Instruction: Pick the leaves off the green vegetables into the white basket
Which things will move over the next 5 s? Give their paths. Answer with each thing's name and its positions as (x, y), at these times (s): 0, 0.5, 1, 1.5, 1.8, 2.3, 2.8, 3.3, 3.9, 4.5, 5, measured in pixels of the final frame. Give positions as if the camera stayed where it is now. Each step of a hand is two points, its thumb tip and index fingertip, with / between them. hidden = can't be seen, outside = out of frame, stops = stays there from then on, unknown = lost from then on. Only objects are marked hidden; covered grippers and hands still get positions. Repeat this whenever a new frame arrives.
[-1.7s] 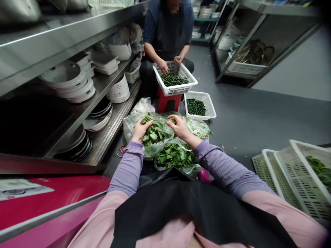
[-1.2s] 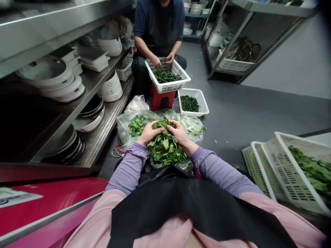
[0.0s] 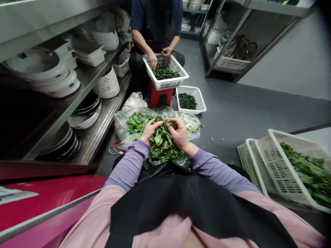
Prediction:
loose bunch of leafy greens: (162, 138) (167, 134) (168, 144) (166, 143) (162, 139) (165, 140) (173, 141) stops
left hand: (163, 122)/(161, 122) (159, 121)/(157, 120) (163, 135)/(167, 130) (161, 132)/(164, 128) (159, 126)/(159, 121) (165, 125)/(162, 122) (175, 131)/(175, 127) (174, 131)/(172, 127) (171, 128)/(171, 126) (174, 133)/(173, 128) (173, 132)/(173, 127)
right hand: (168, 124)/(167, 123) (179, 118)/(178, 121) (170, 132)/(167, 134) (171, 132)/(173, 137) (175, 119)/(177, 124) (167, 130)/(170, 124) (179, 128)/(178, 127) (178, 129)/(175, 127) (184, 126)/(182, 125) (171, 134)/(173, 128) (175, 133)/(176, 128)

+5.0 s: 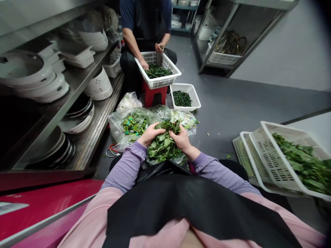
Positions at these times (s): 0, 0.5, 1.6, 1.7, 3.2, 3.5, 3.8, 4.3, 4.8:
loose bunch of leafy greens: (165, 139) (166, 139) (172, 140) (171, 139) hidden (166, 137) (167, 139) (170, 140) (173, 143)
left hand: (167, 131)/(167, 126) (166, 128)/(166, 126) (160, 129)/(163, 122) (162, 131)/(164, 123) unknown
right hand: (169, 131)/(170, 126) (172, 131)/(170, 125) (184, 128)/(177, 129) (178, 129)/(175, 127) unknown

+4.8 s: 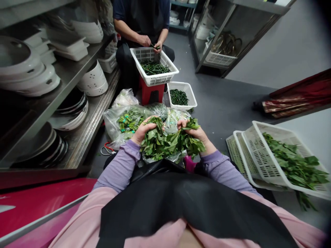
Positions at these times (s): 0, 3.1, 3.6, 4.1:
clear plastic bag of leafy greens: (164, 156) hidden (169, 146) (172, 144)
right hand: (186, 130)/(184, 127) (206, 142)/(202, 141) (180, 142)/(176, 140) (188, 141)/(186, 143)

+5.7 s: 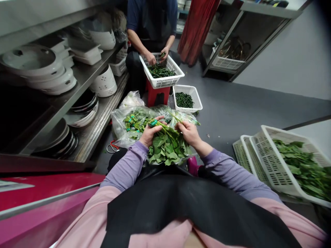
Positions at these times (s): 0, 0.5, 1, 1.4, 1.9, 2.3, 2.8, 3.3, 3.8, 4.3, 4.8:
leafy greens bundle with teal tie: (167, 142) (164, 142) (165, 145) (168, 145) (169, 146) (171, 145) (165, 147) (159, 142) (161, 137) (164, 141) (164, 142)
left hand: (162, 128)/(164, 120) (165, 127)/(166, 123) (165, 130)/(166, 125) (165, 128)/(165, 127) (169, 129)/(169, 127) (169, 127)/(167, 126) (163, 129)/(165, 126) (155, 122)/(152, 121) (158, 117)/(156, 117) (163, 124)/(163, 122) (163, 124)/(162, 122)
right hand: (175, 126)/(174, 131) (163, 133)/(165, 129) (171, 137)/(170, 132) (176, 132)/(173, 136) (174, 136)/(178, 140) (183, 124)/(183, 129) (176, 131)/(177, 135) (175, 115)/(177, 120) (163, 129)/(164, 123) (173, 129)/(172, 129) (170, 126)/(166, 126)

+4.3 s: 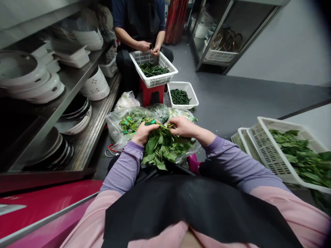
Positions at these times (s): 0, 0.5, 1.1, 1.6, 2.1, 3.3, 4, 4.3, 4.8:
right hand: (170, 131)/(169, 131) (166, 128)/(163, 128) (166, 130)/(167, 130) (170, 135)/(170, 137) (170, 133)/(172, 137) (166, 132)/(165, 133) (166, 132)/(160, 131) (161, 131)/(164, 127) (165, 131)/(165, 129)

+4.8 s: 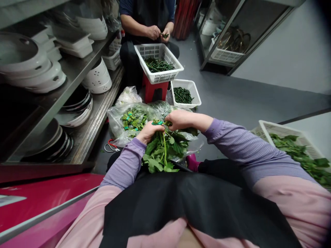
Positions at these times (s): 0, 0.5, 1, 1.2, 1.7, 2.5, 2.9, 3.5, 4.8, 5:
left hand: (164, 129)/(164, 128) (164, 121)/(161, 123) (161, 122)/(158, 123) (162, 122)/(158, 123) (163, 122)/(159, 123) (157, 120)/(155, 120) (159, 119)/(156, 121) (160, 120)/(157, 121) stops
right hand: (170, 128)/(169, 127) (167, 128)/(170, 128) (165, 130)/(165, 131) (163, 130)/(167, 131) (165, 128)/(166, 129) (191, 104)/(188, 109) (162, 131)/(164, 129) (172, 127)/(170, 126) (168, 128)/(166, 128) (169, 129)/(168, 130)

